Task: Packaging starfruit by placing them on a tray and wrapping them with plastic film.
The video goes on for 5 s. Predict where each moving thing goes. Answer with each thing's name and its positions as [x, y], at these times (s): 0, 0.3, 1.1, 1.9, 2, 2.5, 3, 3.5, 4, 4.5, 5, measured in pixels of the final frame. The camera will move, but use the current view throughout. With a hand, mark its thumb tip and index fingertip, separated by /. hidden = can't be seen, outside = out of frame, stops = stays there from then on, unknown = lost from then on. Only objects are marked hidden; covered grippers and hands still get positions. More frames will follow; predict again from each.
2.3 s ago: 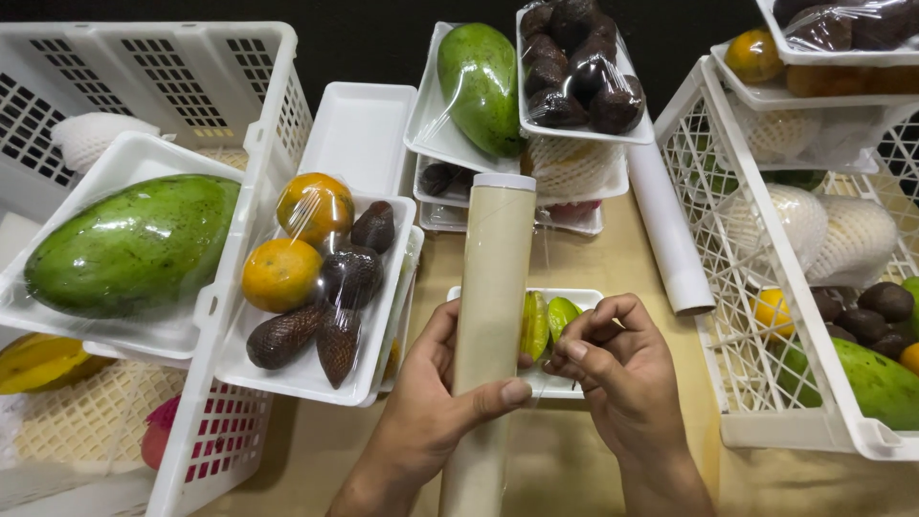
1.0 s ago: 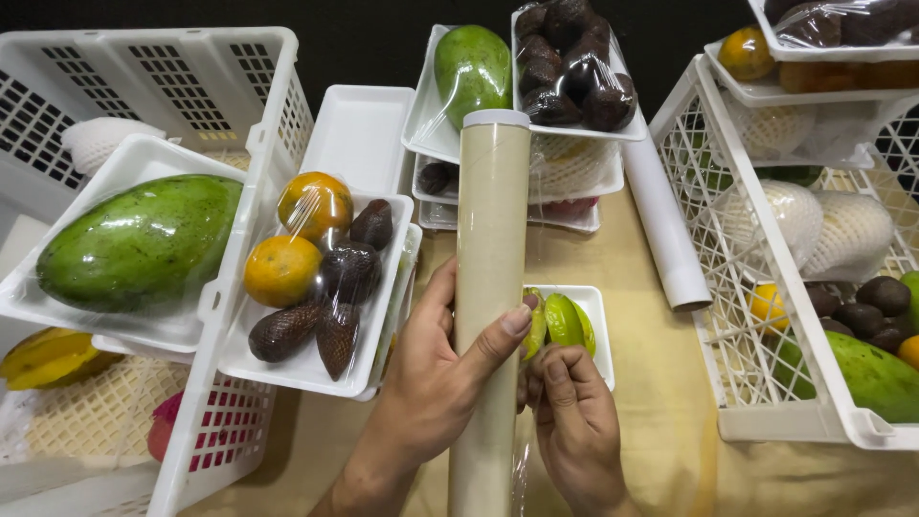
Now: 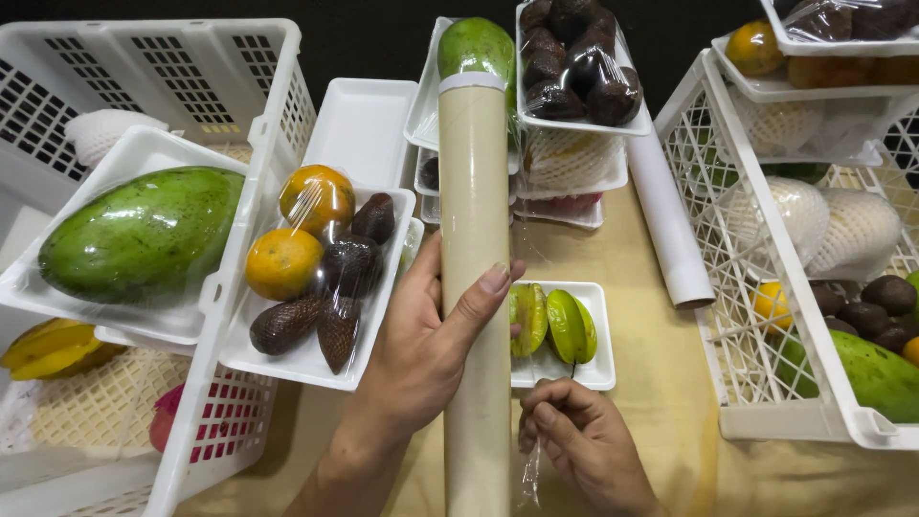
roll of plastic film: [475, 299] [476, 295] [446, 287] [473, 328] [472, 332] [501, 354] [496, 364] [504, 375] [494, 366] [487, 361] [485, 358]
left hand: [502, 271]/[502, 239] [503, 269]/[500, 240] [468, 287]/[471, 227] [488, 343]/[507, 297] [483, 351]/[500, 293] [514, 387]/[525, 314] [489, 400]/[514, 328] [493, 420]/[519, 344] [480, 412]/[517, 345] [477, 402]/[508, 338] [476, 398]/[508, 333]
right hand: [542, 411]/[528, 406] [525, 461]/[510, 449] [558, 443]/[536, 421] [537, 378]/[529, 387] [537, 380]/[525, 389] [568, 330]/[561, 312] [579, 323]/[577, 330] [597, 296]/[586, 305] [607, 299]/[570, 301] [557, 346]/[551, 351] [583, 362]/[531, 348]

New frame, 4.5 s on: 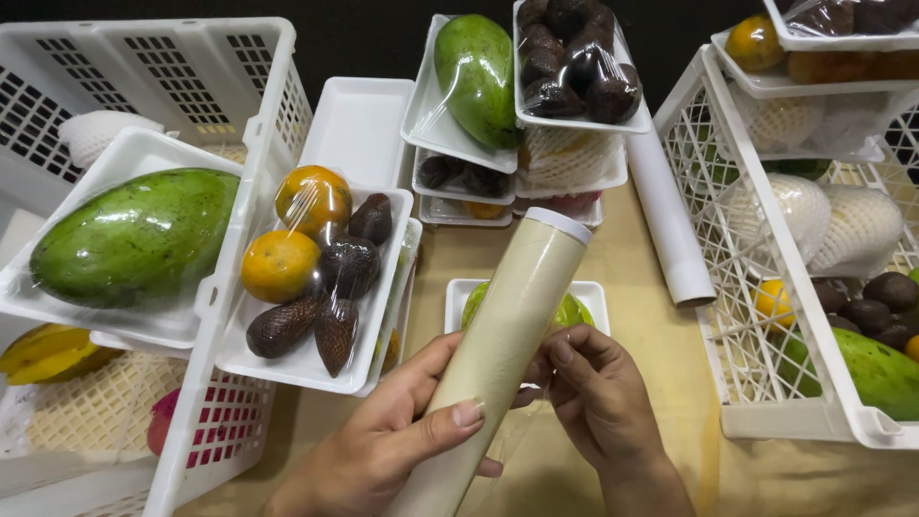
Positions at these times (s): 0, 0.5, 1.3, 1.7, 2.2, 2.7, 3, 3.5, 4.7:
roll of plastic film: [488, 366] [487, 363] [463, 348] [471, 345] [453, 329] [468, 337] [463, 338] [500, 362] [625, 324]
left hand: [479, 410]/[510, 341] [478, 405]/[510, 337] [458, 375]/[491, 305] [474, 351]/[499, 299] [452, 337]/[481, 277] [470, 343]/[493, 284] [461, 338]/[487, 287] [490, 344]/[495, 311] [489, 344]/[516, 364]
right hand: [559, 348]/[553, 352] [586, 364]/[533, 350] [568, 371]/[546, 365] [531, 390]/[528, 399] [558, 382]/[548, 387] [524, 414]/[528, 425] [531, 415]/[536, 431] [510, 465]/[535, 367] [633, 384]/[614, 303]

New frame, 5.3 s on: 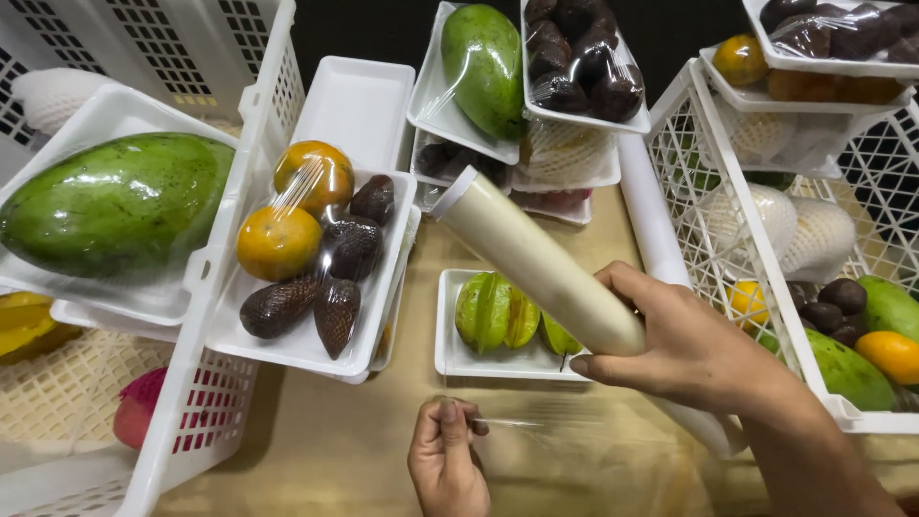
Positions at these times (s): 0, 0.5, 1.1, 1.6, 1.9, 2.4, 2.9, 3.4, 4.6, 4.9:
roll of plastic film: [589, 313] [587, 334] [581, 309] [602, 334] [621, 346] [575, 310] [629, 324] [644, 352] [632, 338] [641, 344]
white tray of three starfruit: [517, 323] [517, 323] [517, 327] [518, 333] [522, 329] [522, 329] [522, 329] [538, 340] [563, 360] [563, 360]
left hand: [447, 408]/[469, 417] [501, 417]/[504, 403] [499, 426]/[501, 429] [466, 374]/[464, 386] [459, 346]/[463, 356] [420, 317]/[432, 330] [432, 312]/[437, 326] [460, 315]/[459, 334] [445, 310]/[439, 320] [447, 320]/[439, 330]
right hand: [581, 371]/[590, 325] [578, 390]/[578, 339] [567, 359]/[562, 313] [572, 357]/[577, 332] [592, 360]/[600, 346] [575, 346]/[558, 297] [614, 342]/[603, 319] [630, 378]/[595, 345] [627, 349]/[618, 302] [632, 359]/[629, 305]

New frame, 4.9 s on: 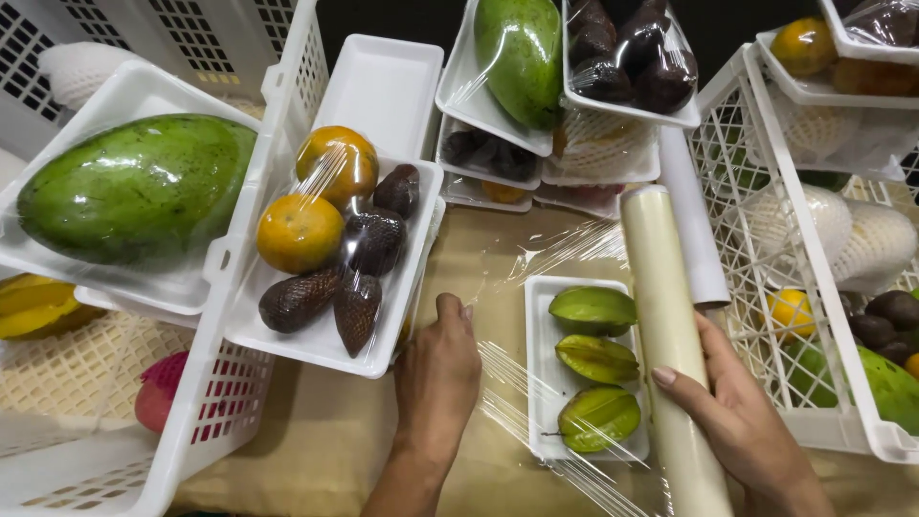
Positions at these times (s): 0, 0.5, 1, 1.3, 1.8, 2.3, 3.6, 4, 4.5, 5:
roll of plastic film: [672, 355] [676, 370] [674, 371] [672, 371] [671, 369] [677, 359] [648, 371] [640, 376] [642, 372] [653, 379]
white tray of three starfruit: [586, 366] [586, 366] [588, 366] [588, 369] [586, 372] [575, 377] [546, 372] [547, 377] [561, 388] [532, 384]
left hand: [467, 316]/[458, 325] [468, 330]/[477, 331] [563, 377]/[519, 322] [554, 377]/[533, 329] [561, 363]/[567, 335] [529, 334]/[586, 334] [493, 330]/[546, 312] [491, 331]/[549, 315] [508, 339]/[570, 330] [480, 338]/[543, 327]
right hand: [661, 370]/[660, 312] [665, 382]/[652, 367] [662, 386]/[650, 369] [660, 390]/[651, 369] [664, 396]/[650, 361] [670, 403]/[655, 354] [652, 380]/[640, 315] [634, 372]/[626, 316] [595, 382]/[625, 329] [645, 386]/[641, 311]

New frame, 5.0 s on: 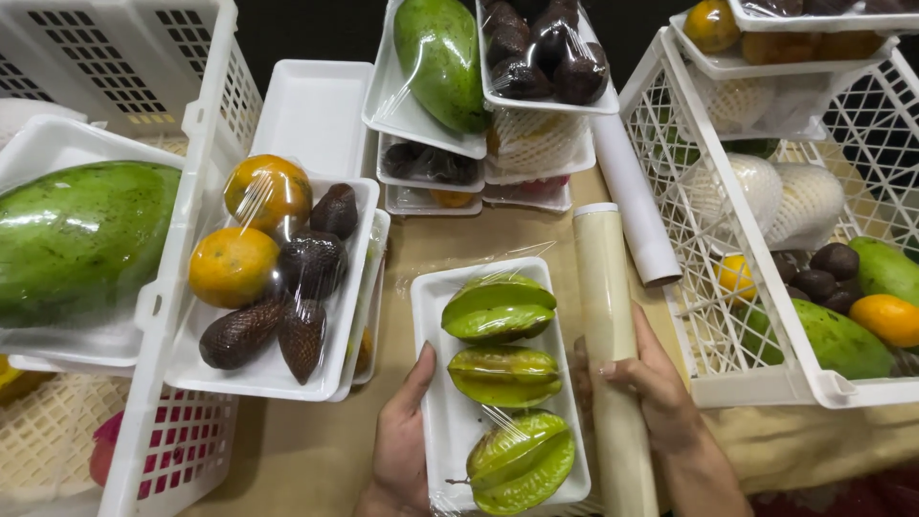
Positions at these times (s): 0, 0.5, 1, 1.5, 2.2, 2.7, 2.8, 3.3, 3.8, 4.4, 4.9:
white tray of three starfruit: [498, 383] [504, 391] [499, 389] [491, 383] [478, 372] [479, 374] [476, 373] [477, 380] [479, 385] [479, 379] [477, 374]
left hand: [437, 346]/[500, 326] [444, 353]/[509, 335] [440, 353]/[503, 331] [433, 346]/[498, 324] [418, 339]/[481, 319] [415, 342]/[480, 324] [413, 343]/[477, 325] [416, 346]/[480, 326] [415, 350]/[482, 332] [420, 340]/[480, 319] [416, 336]/[472, 316]
right hand: [604, 370]/[596, 297] [594, 360]/[595, 313] [594, 361]/[593, 310] [599, 335]/[598, 285] [604, 331]/[592, 265] [583, 326]/[586, 291] [586, 328]/[589, 284] [607, 327]/[593, 273] [574, 328]/[588, 293] [614, 311]/[596, 262] [574, 312]/[586, 282]

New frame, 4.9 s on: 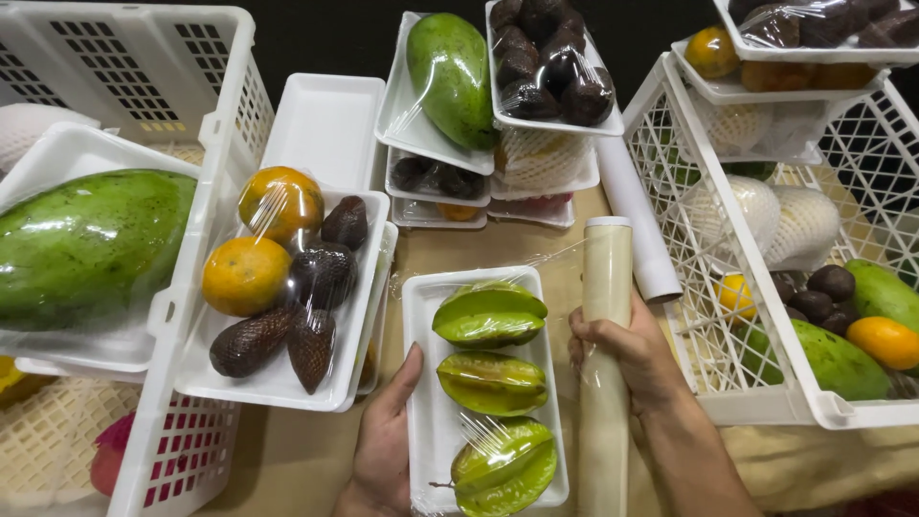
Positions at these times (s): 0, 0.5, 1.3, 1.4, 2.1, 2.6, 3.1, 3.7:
roll of plastic film: [605, 369] [604, 370] [605, 368] [605, 369] [633, 373] [642, 373] [638, 372] [657, 376]
white tray of three starfruit: [484, 388] [481, 385] [477, 384] [479, 386] [473, 367] [512, 367] stops
left hand: [424, 348]/[480, 329] [423, 347]/[479, 328] [416, 347]/[466, 324] [418, 348]/[469, 328] [432, 335]/[445, 315] [574, 350]/[544, 280] [602, 299]/[589, 270] [587, 290]/[571, 288]
right hand: [580, 328]/[591, 298] [586, 317]/[590, 308] [588, 301]/[590, 292] [582, 305]/[589, 302] [602, 311]/[622, 262] [615, 309]/[629, 256] [616, 311]/[627, 257] [636, 330]/[650, 271]

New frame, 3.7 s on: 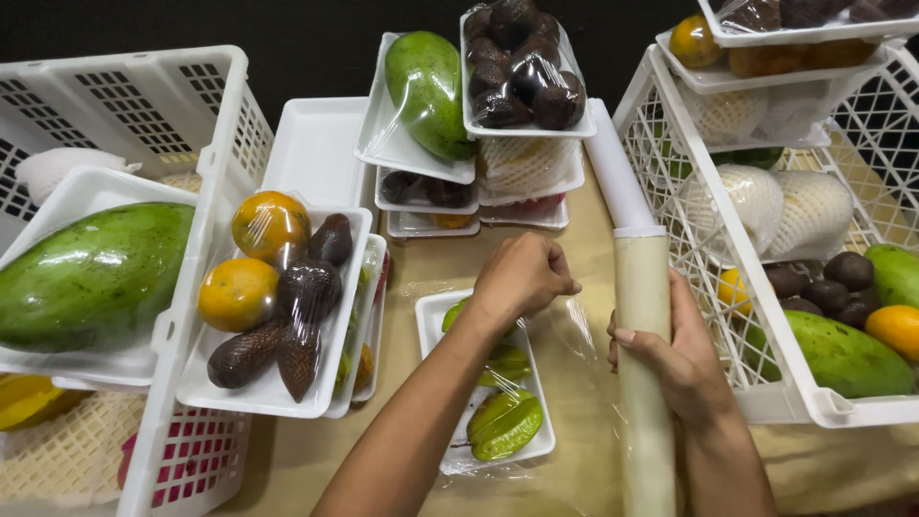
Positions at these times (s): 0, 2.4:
roll of plastic film: [646, 376] [900, 511]
left hand: [577, 291]/[560, 291] [599, 424]/[586, 344]
right hand: [621, 331]/[638, 270] [849, 381]/[851, 394]

